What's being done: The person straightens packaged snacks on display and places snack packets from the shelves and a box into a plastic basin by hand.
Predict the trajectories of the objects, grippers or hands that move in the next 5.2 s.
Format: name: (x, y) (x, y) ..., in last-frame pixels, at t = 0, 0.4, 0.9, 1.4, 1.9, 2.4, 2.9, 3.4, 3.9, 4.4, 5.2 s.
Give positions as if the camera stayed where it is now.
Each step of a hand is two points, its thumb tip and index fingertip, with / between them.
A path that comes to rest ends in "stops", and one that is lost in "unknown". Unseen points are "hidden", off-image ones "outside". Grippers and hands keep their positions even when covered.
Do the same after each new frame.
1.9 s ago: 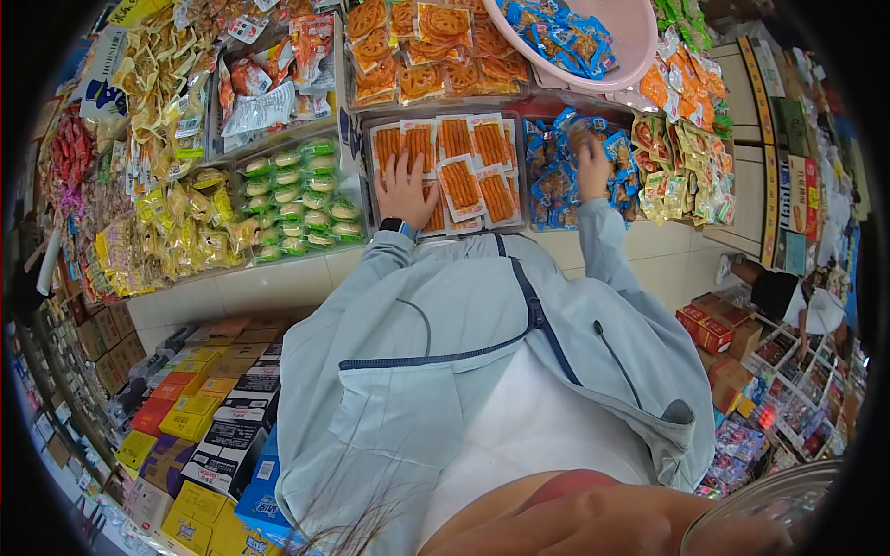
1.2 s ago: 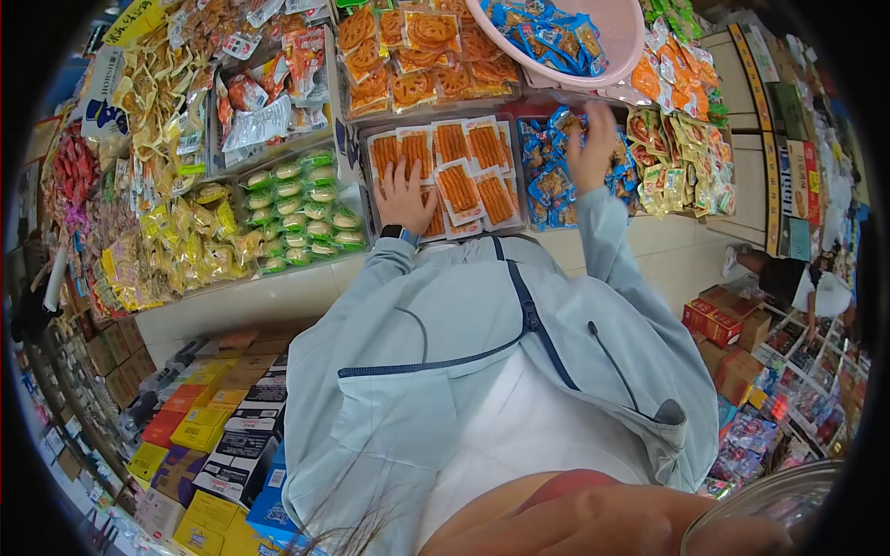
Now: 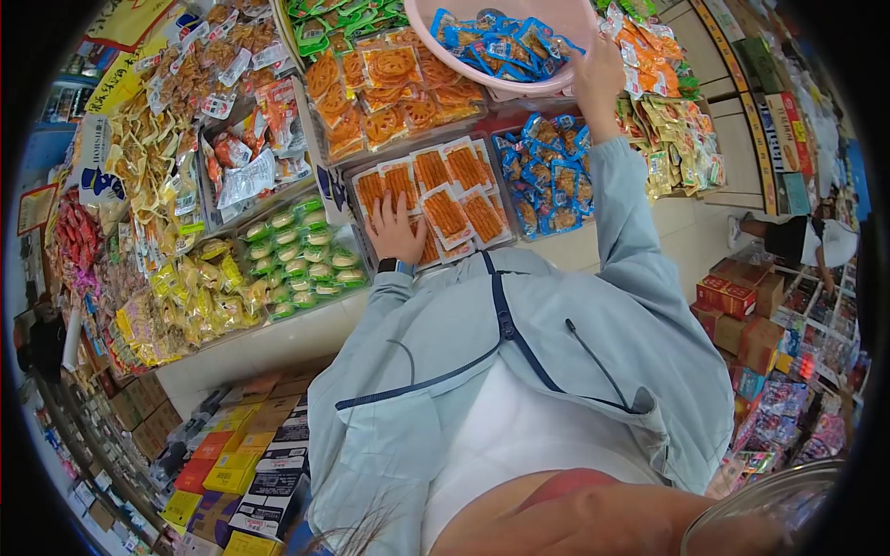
blue snack packet: hidden (587, 138) (536, 37) (542, 34) (542, 34) hidden hidden hidden hidden hidden hidden
blue snack packet: (542, 131) (542, 131) (542, 131) (540, 130) (613, 85) (521, 19) (528, 21) (528, 21) hidden hidden hidden
blue snack packet: hidden hidden hidden hidden hidden hidden (565, 130) (573, 136) (536, 48) stops
right hand: (574, 52)/(590, 33) (593, 152)/(597, 129) (555, 45)/(559, 17) (547, 139)/(547, 121) (595, 90)/(611, 74) (523, 29)/(528, 9) (565, 149)/(564, 123) (566, 146)/(562, 132) (542, 60)/(548, 34) (538, 172)/(552, 147) (558, 181)/(557, 166)

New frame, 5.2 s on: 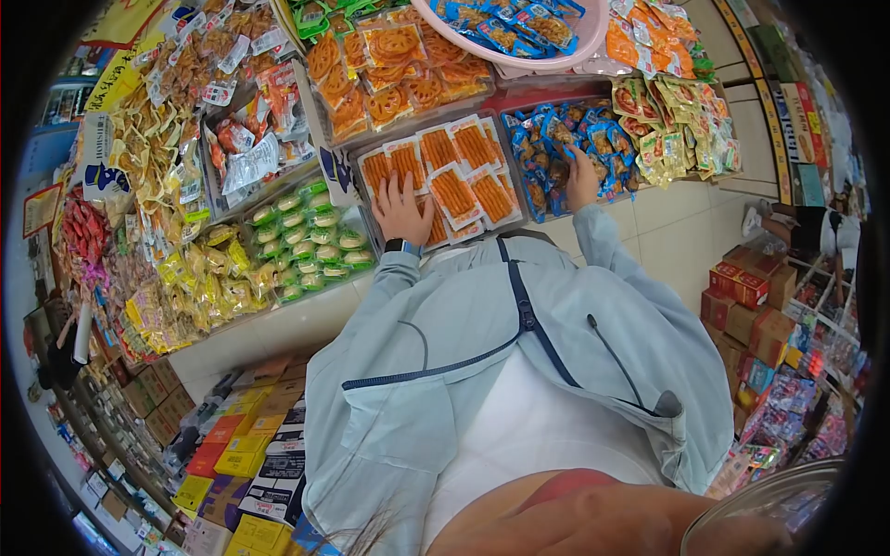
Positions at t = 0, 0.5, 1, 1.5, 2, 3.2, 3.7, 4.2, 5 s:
blue snack packet: (565, 150) (586, 147) (554, 155) (586, 142) (540, 2) outside outside outside hidden
blue snack packet: hidden hidden (590, 151) (590, 151) (579, 147) outside outside outside hidden
blue snack packet: hidden hidden hidden hidden hidden (533, 138) (520, 133) (565, 88) outside
blue snack packet: hidden hidden hidden hidden hidden hidden hidden (580, 125) (533, 134)
left hand: (427, 199)/(408, 174) (428, 198)/(408, 174) (497, 185)/(485, 162) (578, 152)/(566, 141) (552, 7)/outside (543, 25)/(549, 26) (525, 152)/(516, 128) (562, 100)/(530, 74) (553, 145)/(547, 127)
right hand: (570, 160)/(568, 146) (607, 151)/(601, 144) (578, 148)/(561, 143) (606, 131)/(591, 129) (614, 129)/(602, 128) (600, 152)/(595, 125) (587, 153)/(588, 124) stops

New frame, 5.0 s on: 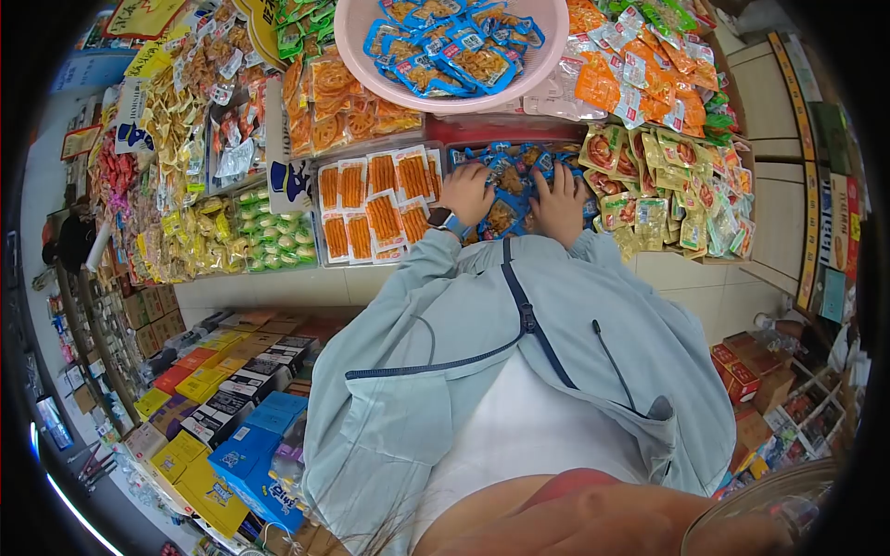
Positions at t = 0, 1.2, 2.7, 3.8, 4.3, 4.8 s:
blue snack packet: (473, 174) (384, 43) hidden hidden hidden hidden
blue snack packet: hidden (467, 177) (422, 50) (412, 38) stops
blue snack packet: hidden hidden (468, 229) (482, 221) (396, 51) (389, 50)
left hand: (490, 188)/(487, 169) (416, 66)/(379, 38) (429, 50)/(387, 33) (490, 222)/(482, 208) (392, 67)/(390, 52) (488, 211)/(483, 198)

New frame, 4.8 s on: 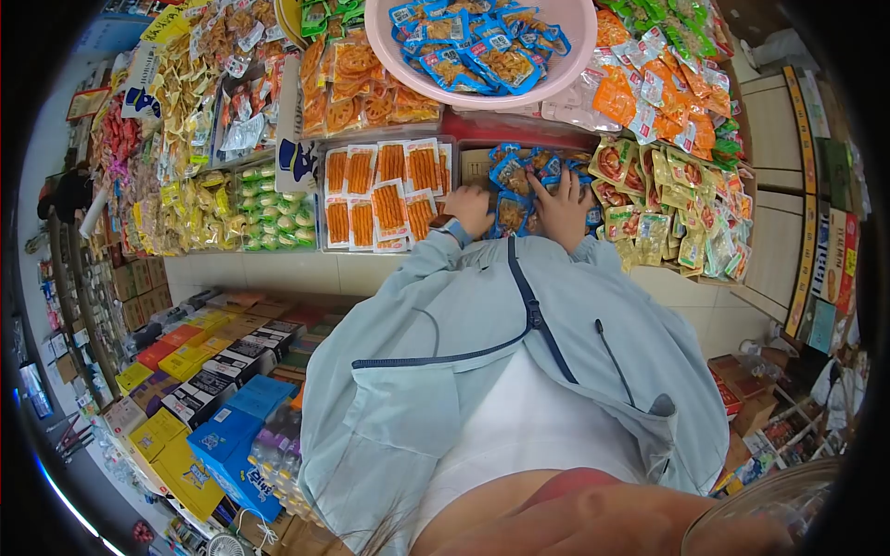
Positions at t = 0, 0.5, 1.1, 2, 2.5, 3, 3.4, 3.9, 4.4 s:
blue snack packet: (480, 220) (479, 224) (475, 163) (482, 56) (482, 56) (482, 56) hidden hidden hidden
blue snack packet: (510, 214) (510, 214) (510, 214) (510, 214) (510, 211) (486, 133) (481, 34) (489, 23) (489, 23)
left hand: (494, 210)/(490, 197) (479, 234)/(476, 215) (472, 174)/(463, 150) (489, 102)/(472, 67) (509, 221)/(498, 196) (492, 143)/(483, 122) (490, 61)/(477, 23) (505, 113)/(500, 86) (500, 178)/(484, 158)

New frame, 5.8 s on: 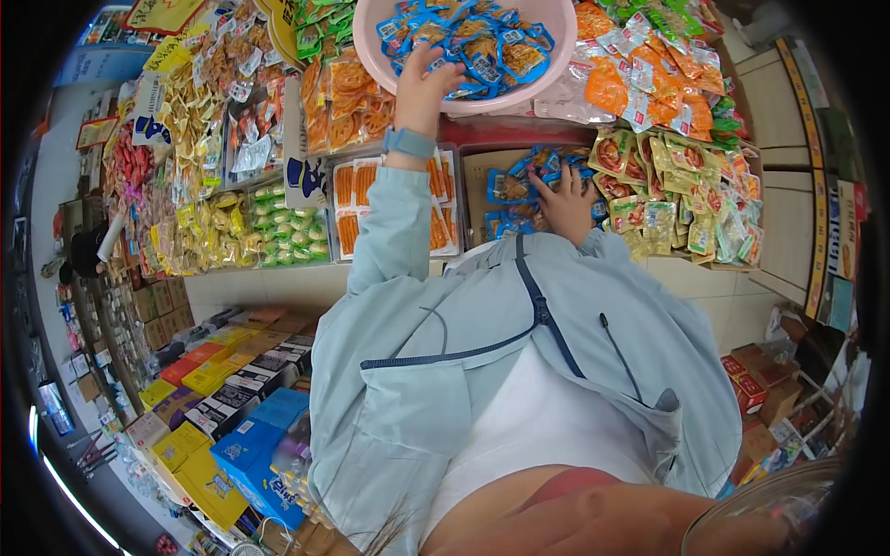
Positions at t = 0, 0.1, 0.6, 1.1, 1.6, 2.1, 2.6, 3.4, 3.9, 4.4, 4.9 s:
blue snack packet: (503, 225) (503, 225) (503, 223) (502, 221) (456, 105) (484, 29) stops
blue snack packet: (508, 188) (508, 188) (508, 188) (508, 188) (508, 188) (508, 182) (495, 184) (432, 50) (431, 65) stops
blue snack packet: hidden hidden hidden hidden hidden hidden hidden hidden (512, 217) (488, 219) (417, 34)
left hand: (447, 61)/(430, 42) (465, 88)/(471, 76) (503, 207)/(495, 171) (505, 230)/(493, 219) (436, 107)/(439, 97) (514, 198)/(506, 193) (500, 204)/(505, 178) (447, 72)/(425, 40) (509, 223)/(500, 207) (485, 222)/(482, 200) (389, 37)/(383, 26)

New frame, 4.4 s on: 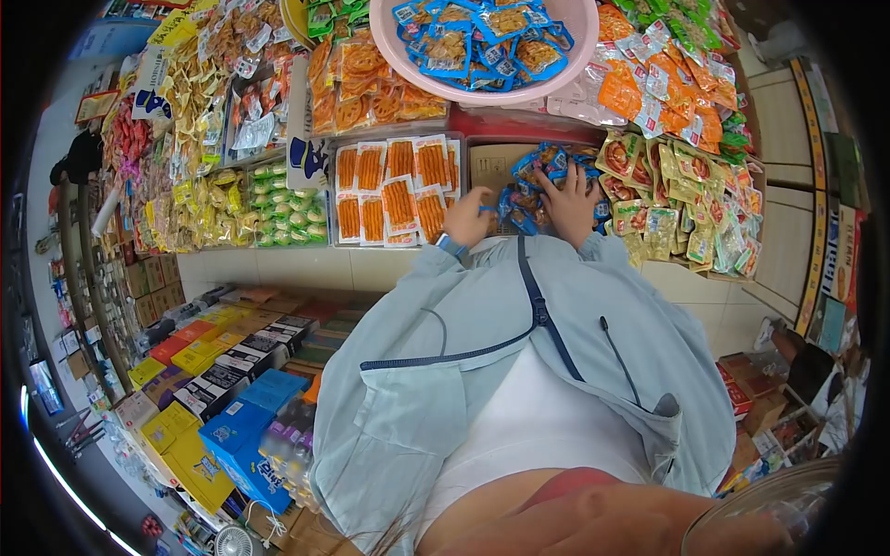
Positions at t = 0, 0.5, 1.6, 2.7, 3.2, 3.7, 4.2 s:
blue snack packet: (491, 211) (437, 21) (437, 11) stops
blue snack packet: hidden (514, 209) (520, 198) outside stops
blue snack packet: hidden hidden hidden (510, 205) (511, 207) (511, 208) (470, 54)
left hand: (489, 214)/(487, 192) (409, 21)/(404, 10) (505, 226)/(517, 211) (465, 10)/outside (520, 207)/(533, 192) (494, 216)/(506, 202) (475, 81)/(472, 49)
right hand: (544, 194)/(539, 169) (545, 195)/(540, 168) (562, 254)/(585, 236) (562, 248)/(587, 230) stops

